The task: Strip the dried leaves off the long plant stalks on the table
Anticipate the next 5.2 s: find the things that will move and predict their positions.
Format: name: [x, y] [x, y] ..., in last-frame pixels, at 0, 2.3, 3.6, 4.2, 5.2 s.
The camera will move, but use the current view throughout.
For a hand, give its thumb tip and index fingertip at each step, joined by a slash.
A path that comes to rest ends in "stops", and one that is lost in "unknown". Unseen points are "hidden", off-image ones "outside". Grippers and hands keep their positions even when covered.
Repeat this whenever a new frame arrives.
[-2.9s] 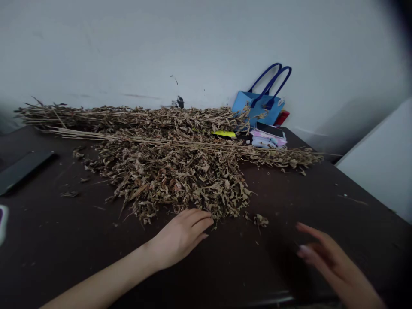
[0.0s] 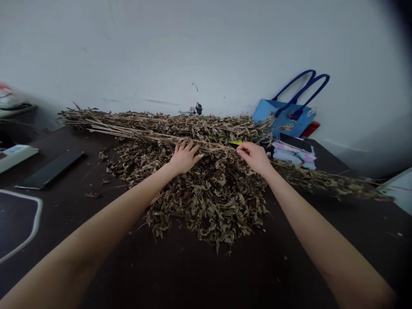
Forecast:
long dried leafy plant stalk: [238, 150] [316, 84] [217, 198] [219, 212] [221, 197]
left hand: [202, 156]/[200, 146] [208, 157]/[206, 144] [183, 188]/[188, 189] [209, 219]/[209, 206] [174, 182]/[176, 178]
right hand: [238, 152]/[238, 154] [300, 108]/[294, 100] [276, 204]/[269, 198] [235, 217]/[226, 210] [245, 207]/[239, 202]

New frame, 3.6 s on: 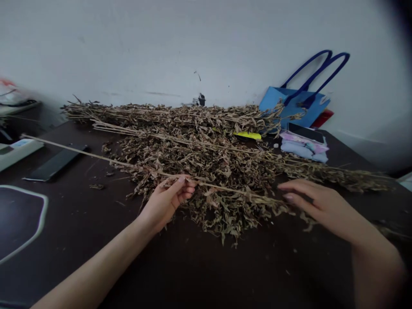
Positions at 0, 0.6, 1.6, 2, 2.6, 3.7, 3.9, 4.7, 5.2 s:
long dried leafy plant stalk: [222, 189] [224, 204] [226, 187] [229, 187] [228, 188] [224, 190] [225, 190] [217, 190] [211, 192]
left hand: [186, 178]/[191, 179] [213, 209]/[213, 196] [177, 172]/[178, 167] [182, 178]/[182, 175] [184, 181]/[185, 177] [178, 172]/[181, 175] [183, 176]/[186, 179] [193, 192]/[195, 188] [199, 192]/[202, 193]
right hand: [286, 195]/[278, 190] [241, 208]/[232, 202] [252, 198]/[246, 193] [252, 198]/[246, 191] [253, 199]/[248, 196] [249, 201]/[243, 197] [249, 202]/[243, 198] [250, 203]/[245, 200] [246, 205]/[241, 202]

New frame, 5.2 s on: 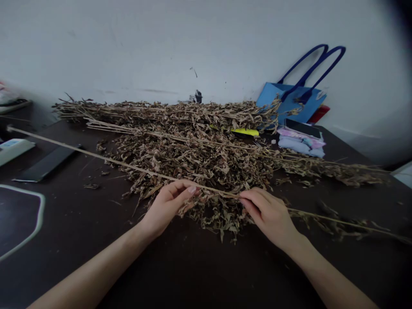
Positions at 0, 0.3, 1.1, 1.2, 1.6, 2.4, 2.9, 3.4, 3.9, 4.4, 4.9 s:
long dried leafy plant stalk: [209, 189] [208, 193] [207, 196] [206, 197] [201, 186] [196, 175] [194, 176] [194, 177] [196, 179] stops
left hand: [196, 189]/[200, 189] [201, 195]/[202, 196] [203, 200]/[203, 191] [204, 200]/[204, 195] [189, 181]/[188, 184] [174, 169]/[174, 166] [179, 176]/[180, 170] [176, 174]/[178, 170] [185, 179]/[185, 173] [189, 183]/[191, 180] [180, 178]/[181, 175]
right hand: [244, 201]/[239, 198] [243, 203]/[239, 201] [241, 207]/[235, 203] [239, 208]/[233, 204] [258, 197]/[249, 187] [259, 191]/[257, 190] [259, 190]/[254, 190] [256, 192]/[252, 192] [255, 192]/[250, 191] [251, 196]/[245, 194] [252, 196]/[247, 194]

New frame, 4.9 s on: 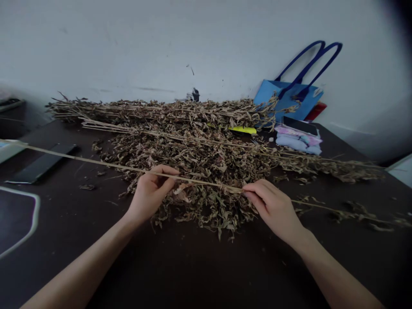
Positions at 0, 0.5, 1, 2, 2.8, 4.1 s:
long dried leafy plant stalk: [192, 180] [194, 163] [192, 167] [193, 176] [192, 188] [216, 200]
left hand: [176, 177]/[178, 174] [175, 180]/[174, 158] [190, 198]/[196, 176] [181, 178]/[184, 170] [198, 196]/[201, 194] [196, 202]/[198, 201]
right hand: [249, 194]/[244, 192] [256, 188]/[251, 185] [255, 188]/[250, 186] [251, 193]/[244, 190] [243, 201]/[236, 199] [287, 190]/[279, 176]

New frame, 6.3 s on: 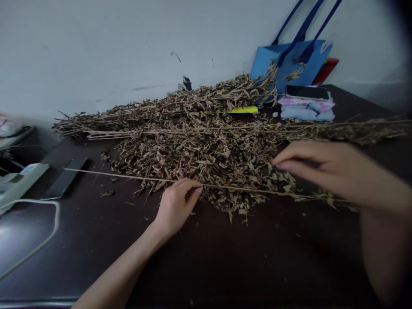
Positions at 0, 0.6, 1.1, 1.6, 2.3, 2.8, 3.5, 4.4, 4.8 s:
long dried leafy plant stalk: [219, 186] [212, 186] [205, 161] [199, 173] [192, 180] [191, 180] [189, 174] [185, 176] [185, 179]
left hand: [199, 190]/[204, 189] [209, 205]/[212, 208] [203, 194]/[205, 194] [193, 177]/[195, 172] [201, 184]/[199, 175] [200, 183]/[196, 181] [202, 185]/[200, 189] [195, 179]/[194, 170] [193, 179]/[193, 176]

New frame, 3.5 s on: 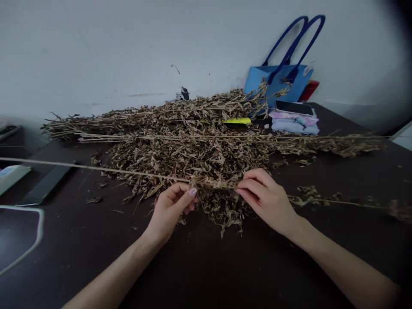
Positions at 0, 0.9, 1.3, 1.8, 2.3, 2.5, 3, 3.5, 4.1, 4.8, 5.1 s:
long dried leafy plant stalk: [183, 180] [179, 182] [179, 185] [182, 188] [181, 189] [180, 191] [181, 185] [179, 185] [166, 172] [164, 171] [164, 175]
left hand: [196, 191]/[194, 196] [189, 186]/[189, 176] [187, 185]/[187, 182] [196, 193]/[197, 188] [197, 193]/[197, 189] [193, 191]/[193, 191] [187, 187]/[186, 176] [185, 182]/[186, 180] [163, 169]/[162, 163] [168, 171]/[167, 168] [176, 176]/[174, 174]
right hand: [242, 189]/[239, 189] [241, 191]/[235, 190] [242, 191]/[237, 191] [242, 192]/[236, 192] [239, 194]/[234, 193] [238, 196]/[232, 195] [243, 190]/[237, 190] [240, 192]/[232, 183] [274, 170]/[270, 167] [259, 177]/[258, 177] [255, 177]/[256, 178]

